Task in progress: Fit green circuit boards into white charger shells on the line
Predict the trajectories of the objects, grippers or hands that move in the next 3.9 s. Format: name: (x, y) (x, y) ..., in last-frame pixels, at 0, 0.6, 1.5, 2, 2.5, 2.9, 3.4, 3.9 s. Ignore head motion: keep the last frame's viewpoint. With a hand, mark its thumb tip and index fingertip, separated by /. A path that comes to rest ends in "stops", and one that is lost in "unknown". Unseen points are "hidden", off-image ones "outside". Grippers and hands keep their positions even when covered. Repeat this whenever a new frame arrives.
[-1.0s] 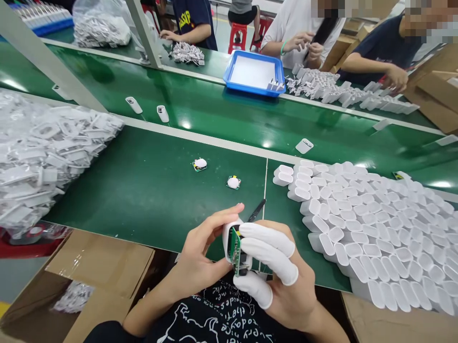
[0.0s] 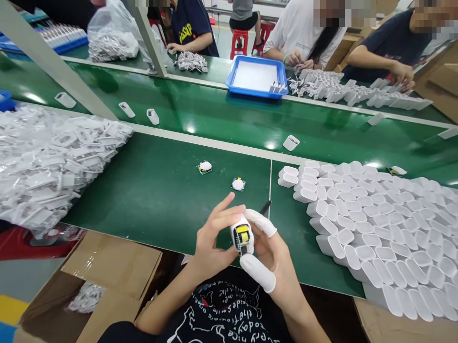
white charger shell: (242, 236) (232, 229) (206, 226) (191, 232) (204, 224) (194, 235) (203, 237) (204, 239)
green circuit board: (243, 237) (232, 229) (206, 226) (192, 232) (204, 225) (194, 235) (204, 238) (204, 239)
left hand: (250, 244)/(242, 218) (242, 233)/(226, 217) (212, 224)/(193, 220) (205, 233)/(180, 226) (205, 223)/(186, 220) (209, 229)/(177, 229) (209, 229)/(192, 231) (213, 238)/(191, 236)
right hand: (240, 254)/(244, 209) (235, 241)/(240, 219) (212, 232)/(206, 218) unknown

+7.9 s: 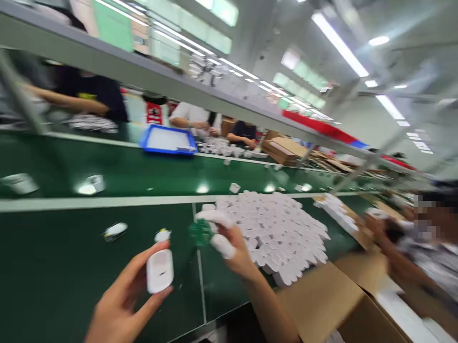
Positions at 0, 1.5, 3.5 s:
white charger shell: hidden (169, 304) (175, 276)
green circuit board: (201, 232) (171, 314) (180, 272)
right hand: (201, 233)/(190, 218) (176, 341)/(170, 309) (186, 261)/(179, 271)

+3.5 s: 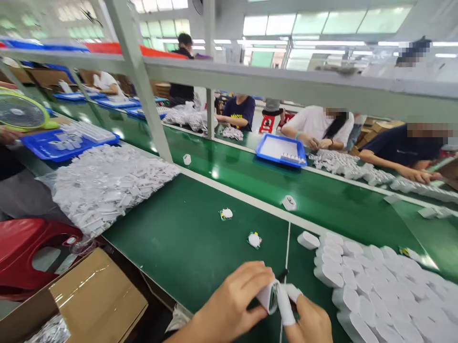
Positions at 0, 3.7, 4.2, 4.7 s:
white charger shell: (268, 295) hidden hidden (264, 189)
green circuit board: (273, 296) hidden hidden (269, 189)

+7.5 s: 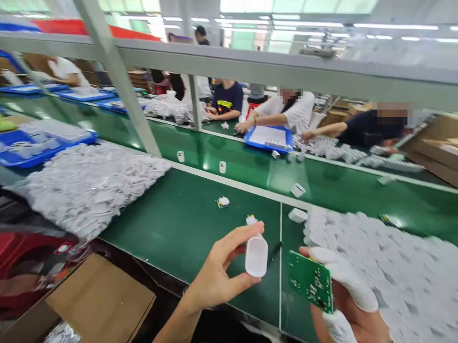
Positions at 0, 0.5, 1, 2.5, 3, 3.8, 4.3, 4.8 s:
white charger shell: (256, 256) (279, 291) (264, 278) (264, 270) (268, 270) (263, 275) (259, 266) (254, 262)
green circuit board: hidden (280, 268) (274, 307) (258, 272) (258, 268) (256, 279) (253, 268) (249, 265)
left hand: (261, 278)/(260, 230) (298, 314)/(286, 270) (272, 294)/(269, 254) (274, 286)/(269, 251) (269, 277)/(271, 257) (269, 275)/(258, 264) (264, 267)/(255, 256) (261, 261)/(248, 254)

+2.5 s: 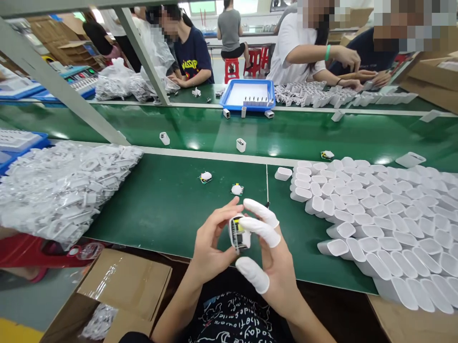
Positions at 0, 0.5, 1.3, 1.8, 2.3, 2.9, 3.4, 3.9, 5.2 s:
white charger shell: (237, 233) (243, 232) (237, 238) (233, 231) (229, 228) (235, 228) (241, 229) (234, 224) (242, 238)
green circuit board: (240, 234) (242, 230) (237, 239) (233, 231) (229, 228) (235, 228) (241, 229) (233, 224) hidden
left hand: (249, 244)/(238, 215) (246, 237)/(241, 220) (247, 235)/(228, 230) (242, 229)/(225, 223) (239, 224)/(219, 223) (242, 227)/(227, 221) (249, 227)/(234, 219) (242, 226)/(230, 215) (256, 242)/(245, 214)
right hand: (233, 254)/(238, 220) (237, 238)/(239, 207) (241, 248)/(236, 229) (237, 239)/(230, 221) (235, 236)/(232, 223) (236, 234)/(235, 222) (249, 232)/(249, 212) (230, 226)/(232, 218) (240, 224)/(225, 230)

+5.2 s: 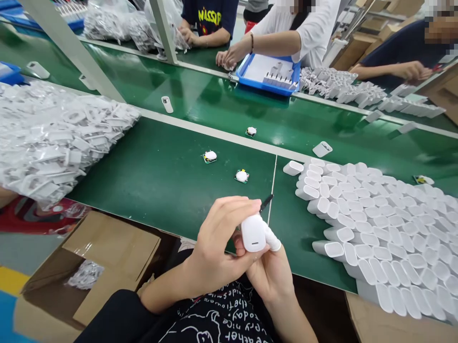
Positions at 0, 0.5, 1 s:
white charger shell: (253, 232) (252, 242) (251, 247)
left hand: (269, 240)/(267, 209) (218, 216)/(222, 207) (222, 226)/(229, 222)

